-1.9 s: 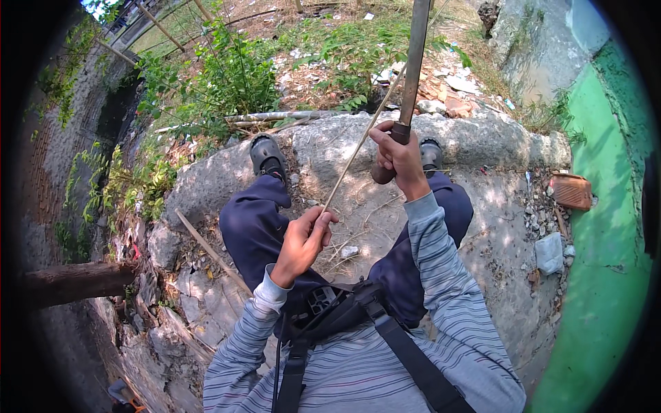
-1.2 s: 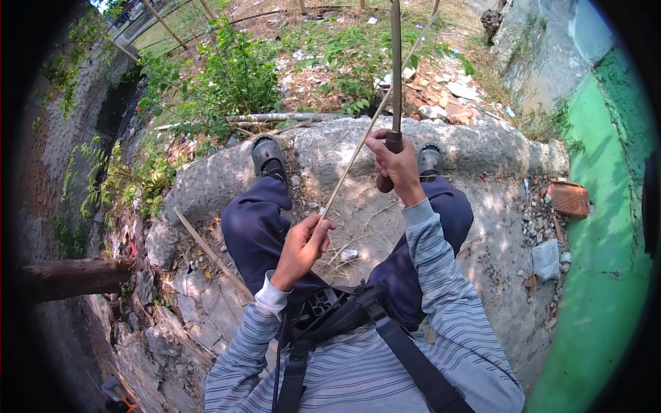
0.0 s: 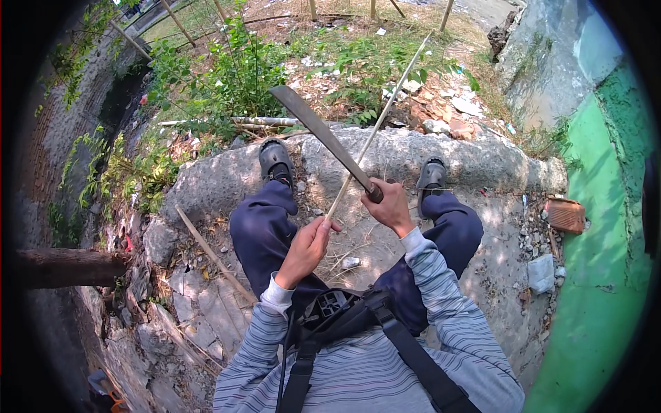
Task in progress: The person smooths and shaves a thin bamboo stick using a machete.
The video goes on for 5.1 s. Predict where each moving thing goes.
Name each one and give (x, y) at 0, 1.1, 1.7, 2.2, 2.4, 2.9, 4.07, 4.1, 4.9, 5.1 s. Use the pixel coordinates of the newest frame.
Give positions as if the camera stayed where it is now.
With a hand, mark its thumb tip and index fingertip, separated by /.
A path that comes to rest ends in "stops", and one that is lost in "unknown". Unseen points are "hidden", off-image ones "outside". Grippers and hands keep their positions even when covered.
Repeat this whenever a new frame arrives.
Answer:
machete with dark handle: (330, 140) (308, 178) (310, 184) (314, 181) (333, 162) (310, 188) (328, 175) (336, 167) (340, 172) (351, 180)
thin bamboo stick: (375, 130) (355, 150) (354, 155) (352, 167) (354, 172) (348, 174) (355, 180) (355, 182) (352, 200) (349, 216)
left hand: (328, 224)/(336, 235) (320, 238)/(321, 249) (320, 241)/(320, 251) (318, 252)/(319, 260) (318, 253)/(319, 261) (313, 250)/(311, 260) (312, 261)/(310, 270) (310, 265)/(309, 274) (305, 274)/(304, 278) (308, 275)/(306, 277)
right hand: (363, 193)/(368, 186) (355, 210)/(357, 202) (355, 213)/(358, 208) (360, 207)/(363, 205) (364, 202)/(367, 201) (356, 214)/(357, 209) (366, 205)/(369, 203) (370, 202)/(372, 200) (348, 214)/(359, 220) (348, 213)/(352, 221)

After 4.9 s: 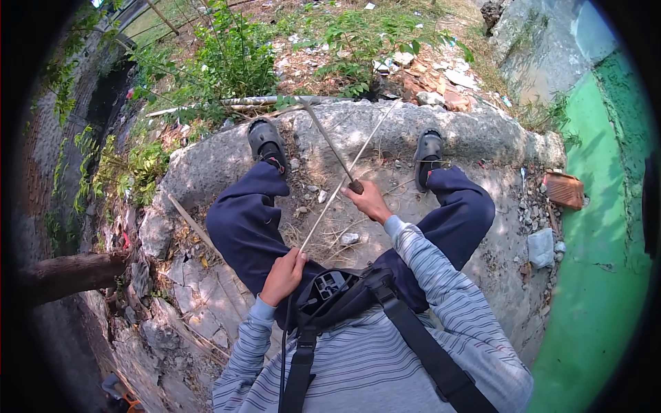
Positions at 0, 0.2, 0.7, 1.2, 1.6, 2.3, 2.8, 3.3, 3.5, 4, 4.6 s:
machete with dark handle: (333, 148) (344, 156) (339, 155) (332, 169) (304, 196) (305, 190) (305, 185) stops
thin bamboo stick: (347, 176) (344, 192) (340, 200) (338, 188) (330, 180) (332, 179) (334, 180) (334, 176) (336, 176) (336, 175) (331, 181)
left hand: (303, 256)/(302, 260) (306, 257)/(304, 259) (305, 266)/(303, 265) (303, 256)/(301, 254) (301, 249)/(299, 245) (301, 243)/(299, 247) stops
right hand: (344, 191)/(355, 197) (343, 190)/(348, 197) (341, 197)/(341, 199) (347, 207)/(350, 206) (343, 223)/(343, 220) (341, 225)/(346, 225) (340, 222)/(344, 221) (339, 218)/(342, 217) stops

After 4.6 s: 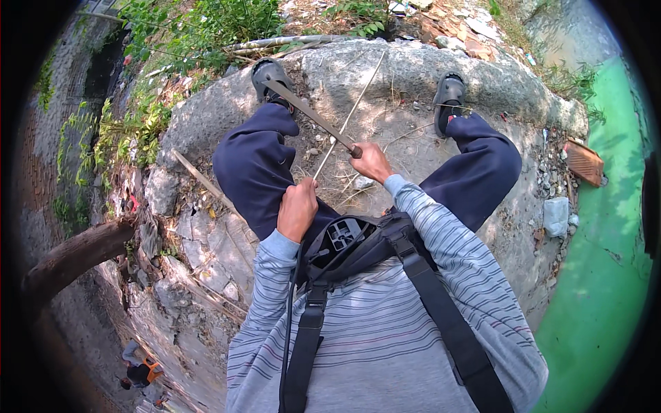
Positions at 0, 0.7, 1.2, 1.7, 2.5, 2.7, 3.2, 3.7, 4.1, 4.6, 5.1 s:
machete with dark handle: (317, 120) (344, 106) (347, 105) (363, 120) (384, 114) (386, 112) (386, 89) (323, 114) (318, 113) (322, 109) (320, 107)
thin bamboo stick: (348, 118) (344, 128) (341, 142) (338, 178) (334, 203) (326, 201) (305, 123) (349, 105) (348, 105) (352, 103) (351, 101)
left hand: (314, 182)/(312, 187) (303, 200)/(299, 206) (293, 222)/(289, 227) (280, 263)/(277, 264) (263, 296)/(262, 294) (252, 300)/(253, 298) (267, 221)/(268, 222) (319, 171)/(316, 174) (317, 173)/(315, 174) (319, 172)/(317, 174) (317, 167)/(316, 172)
right hand: (355, 158)/(356, 155) (375, 143)/(379, 142) (377, 141)/(378, 138) (387, 148)/(389, 145) (398, 145)/(401, 144) (402, 142)/(404, 141) (379, 127)/(382, 131) (350, 156)/(357, 156) (350, 156)/(355, 156) (351, 151)/(356, 152) (349, 152)/(351, 152)

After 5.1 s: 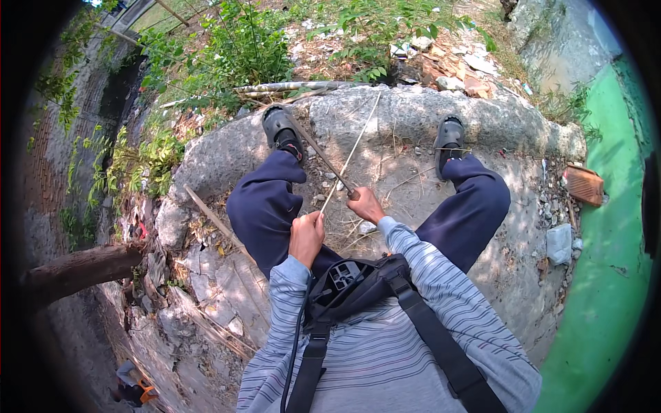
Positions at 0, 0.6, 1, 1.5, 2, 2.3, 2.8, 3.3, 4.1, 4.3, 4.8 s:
machete with dark handle: (324, 157) (337, 147) (325, 156) (321, 165) (325, 158) (329, 168) (331, 167) (339, 162) (332, 167) (365, 152) (354, 153)
thin bamboo stick: (352, 153) (354, 160) (342, 168) (339, 174) (335, 179) (335, 195) (334, 195) (334, 193) (328, 188) (335, 189) (327, 188)
left hand: (321, 215)/(320, 220) (321, 225)/(321, 226) (313, 233)/(312, 236) (305, 242)/(304, 245) (296, 253)/(295, 258) (291, 266)/(288, 271) (292, 266)/(289, 271) (290, 264)/(286, 268) (281, 261)/(277, 266) (286, 261)/(283, 265) (278, 259)/(276, 263)
right hand: (351, 200)/(354, 200) (358, 191)/(362, 191) (358, 193)/(364, 192) (356, 199)/(362, 197) (357, 198)/(362, 197) (358, 204)/(365, 203) (358, 202)/(363, 202) (364, 198)/(368, 197) (364, 198)/(365, 196) (383, 188)/(385, 188) (368, 182)/(375, 185)

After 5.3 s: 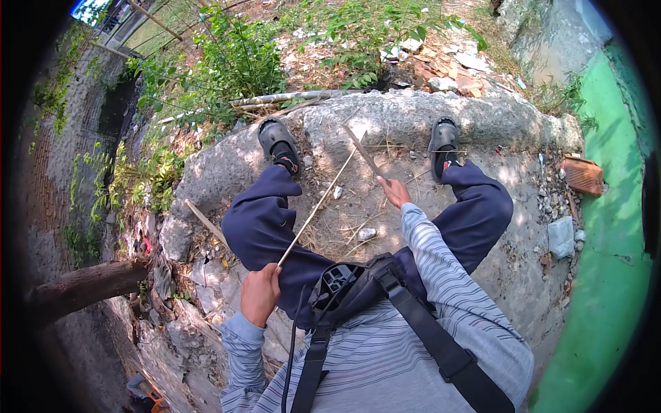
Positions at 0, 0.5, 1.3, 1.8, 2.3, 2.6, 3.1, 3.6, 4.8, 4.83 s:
machete with dark handle: (367, 157) (378, 158) (372, 152) (376, 163) (354, 141) (322, 173) (324, 179) (341, 164) (316, 189) (317, 187)
thin bamboo stick: (322, 199) (323, 199) (323, 201) (321, 200) (344, 167) (355, 171) stops
left hand: (278, 269)/(277, 272) (278, 266)/(278, 268) (279, 269)/(279, 270) (276, 271)/(278, 272) (308, 231)/(310, 237) (327, 229)/(327, 239) stops
right hand: (378, 178)/(383, 186) (389, 180)/(395, 188) (380, 171)/(388, 181) (378, 182)/(384, 198) (364, 185)/(370, 188) (343, 215)/(351, 212) (349, 213)/(353, 210) (358, 202)/(366, 203) (351, 216)/(353, 213) (351, 216)/(354, 212)

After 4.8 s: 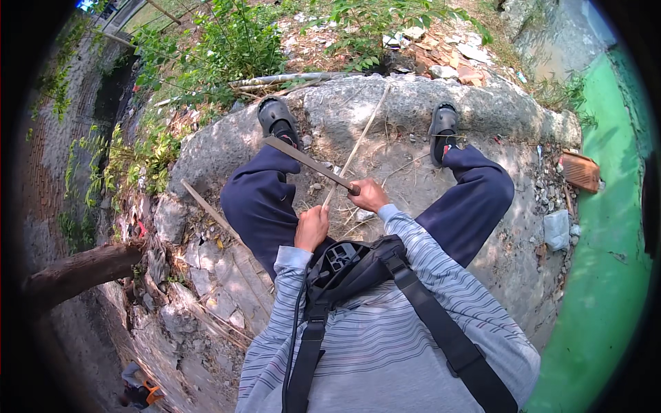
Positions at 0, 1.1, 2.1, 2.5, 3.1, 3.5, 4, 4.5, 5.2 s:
machete with dark handle: (315, 165) (332, 140) (327, 143) (340, 141) (337, 144) (327, 152) (316, 158) (331, 145) (314, 163)
thin bamboo stick: (356, 147) (354, 146) (354, 145) (359, 148) (354, 150) (353, 149) (347, 155) (349, 163) (344, 168)
left hand: (326, 206)/(323, 214) (324, 206)/(321, 222) (327, 204)/(326, 215) (331, 207)/(327, 218) (328, 212)/(324, 224) (324, 213)/(321, 226) (319, 218)/(315, 232) (313, 229)/(309, 243) (307, 237)/(303, 247)
right hand: (349, 194)/(352, 191) (355, 177)/(361, 179) (352, 183)/(357, 182) (362, 176)/(366, 176) (361, 175)/(365, 176) (357, 180)/(362, 179) (351, 183)/(355, 180) (354, 181)/(359, 181) (348, 186)/(351, 183)

